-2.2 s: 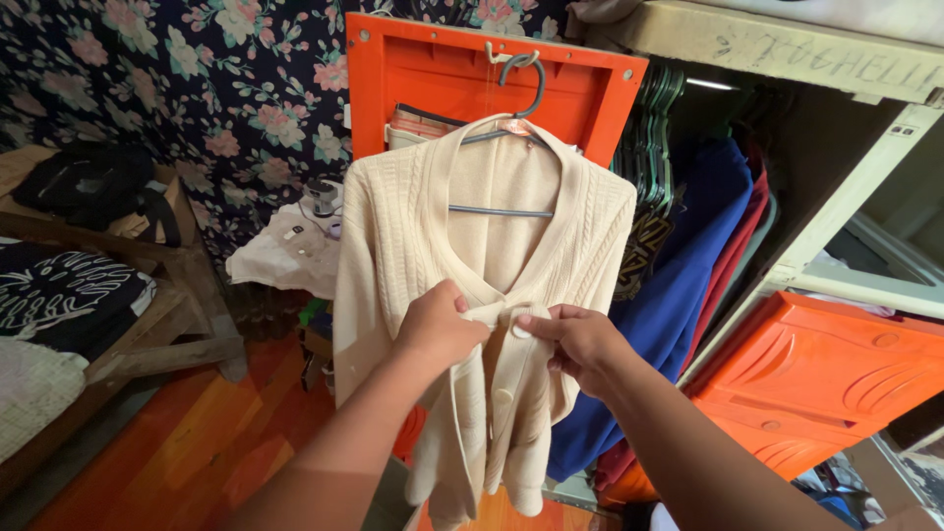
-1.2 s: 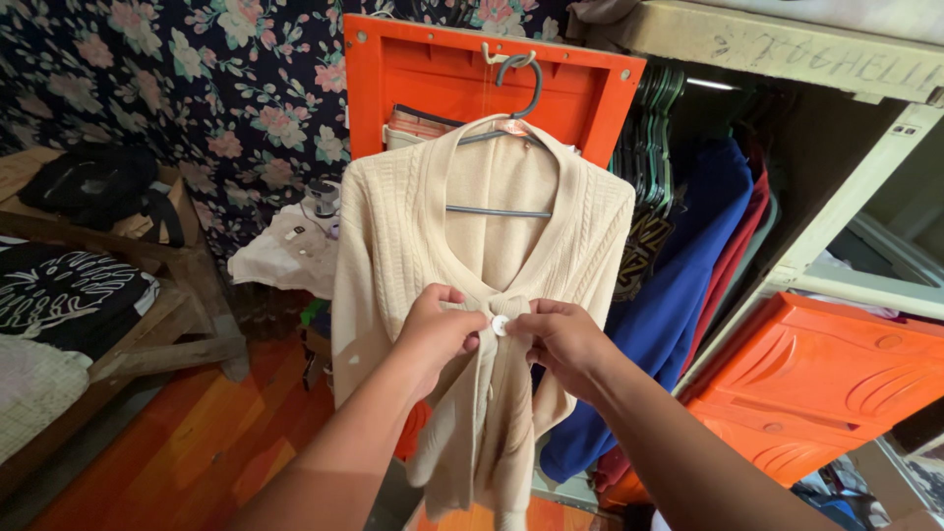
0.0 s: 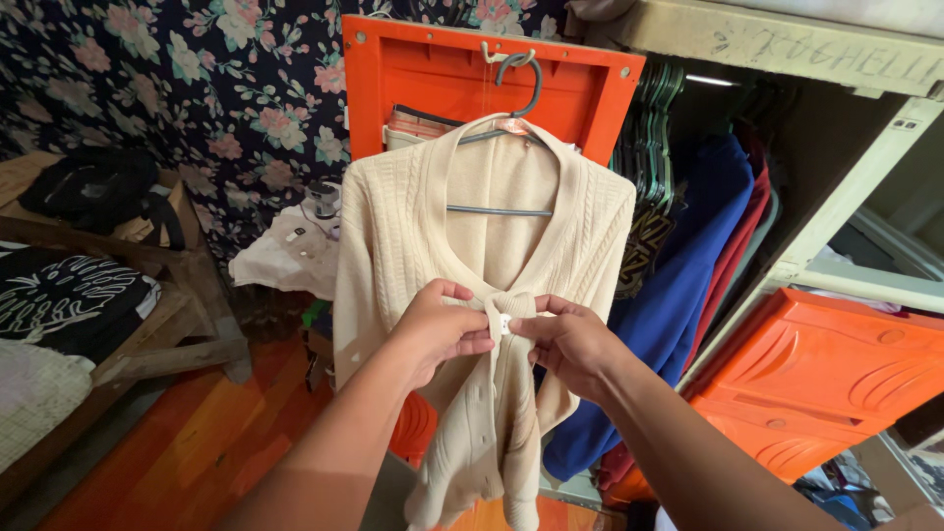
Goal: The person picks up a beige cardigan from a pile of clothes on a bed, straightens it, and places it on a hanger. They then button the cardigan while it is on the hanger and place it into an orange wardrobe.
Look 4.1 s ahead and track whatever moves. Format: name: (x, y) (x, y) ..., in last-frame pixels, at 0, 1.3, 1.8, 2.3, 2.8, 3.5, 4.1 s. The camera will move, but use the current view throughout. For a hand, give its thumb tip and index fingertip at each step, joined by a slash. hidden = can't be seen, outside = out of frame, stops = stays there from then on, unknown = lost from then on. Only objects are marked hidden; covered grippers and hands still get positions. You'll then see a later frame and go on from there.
beige knit cardigan: (484, 294) (457, 269) (494, 279) (484, 272) (482, 284) stops
left hand: (486, 318)/(471, 296) (494, 310)/(501, 294) (500, 289)/(484, 284) (489, 278)/(489, 278) (515, 319)/(492, 313) (477, 316)/(470, 322) (494, 326)/(489, 336)
right hand: (515, 323)/(519, 309) (513, 293)/(511, 319) (523, 295)/(517, 297) (496, 340)/(495, 340) (513, 303)/(510, 303) (531, 328)/(534, 325) (507, 329)/(513, 316)

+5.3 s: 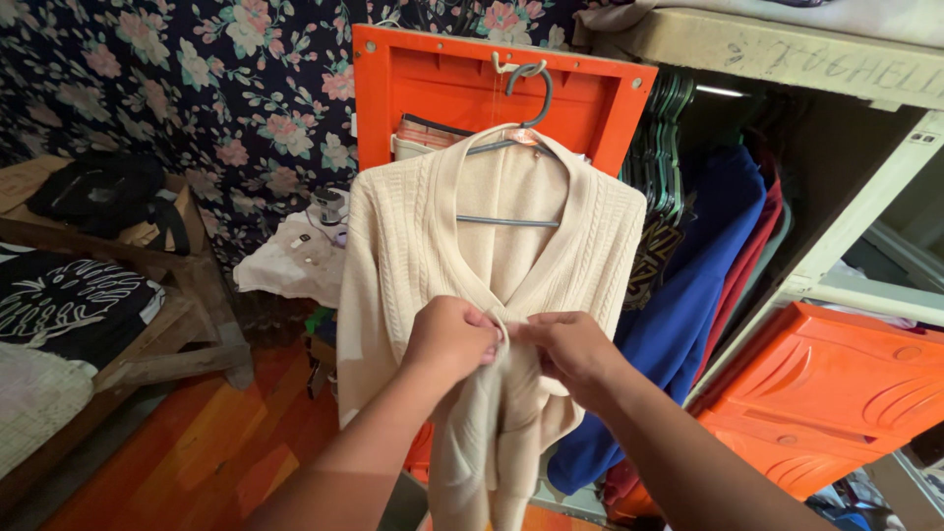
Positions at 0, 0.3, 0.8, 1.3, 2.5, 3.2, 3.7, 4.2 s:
left hand: (500, 332)/(495, 336) (490, 336)/(488, 337) (480, 333)/(487, 323) (489, 341)/(499, 328) (501, 322)/(500, 317) (498, 318)/(500, 315) (491, 294)/(501, 302) (496, 318)/(513, 317)
right hand: (513, 325)/(509, 332) (487, 331)/(515, 341) (522, 317)/(507, 332) (522, 311)/(524, 317) (530, 305)/(539, 306) (523, 306)/(538, 317) (505, 357)/(489, 343) (519, 311)/(509, 303)

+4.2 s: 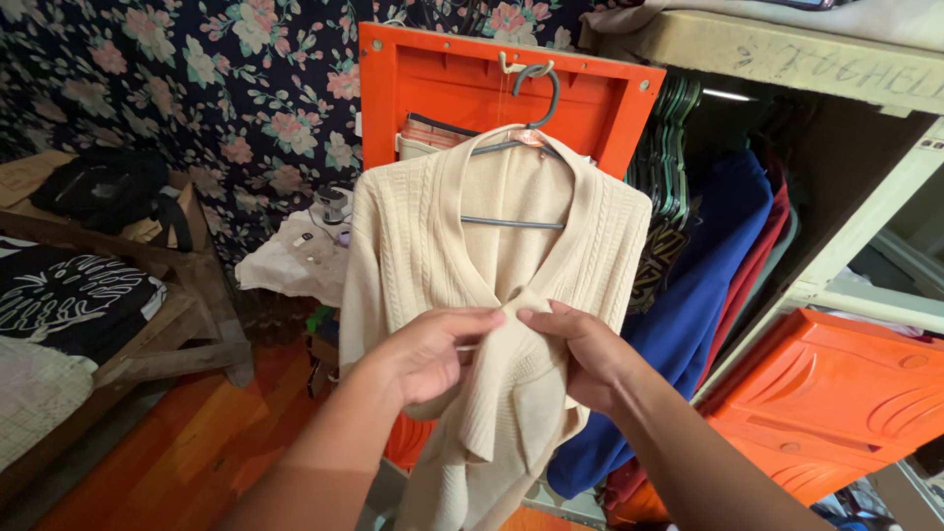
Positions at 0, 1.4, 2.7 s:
left hand: (500, 318)/(516, 317) (477, 344)/(485, 339) (489, 364)/(487, 363)
right hand: (523, 311)/(512, 303) (525, 353)/(512, 359) (503, 357)/(501, 329)

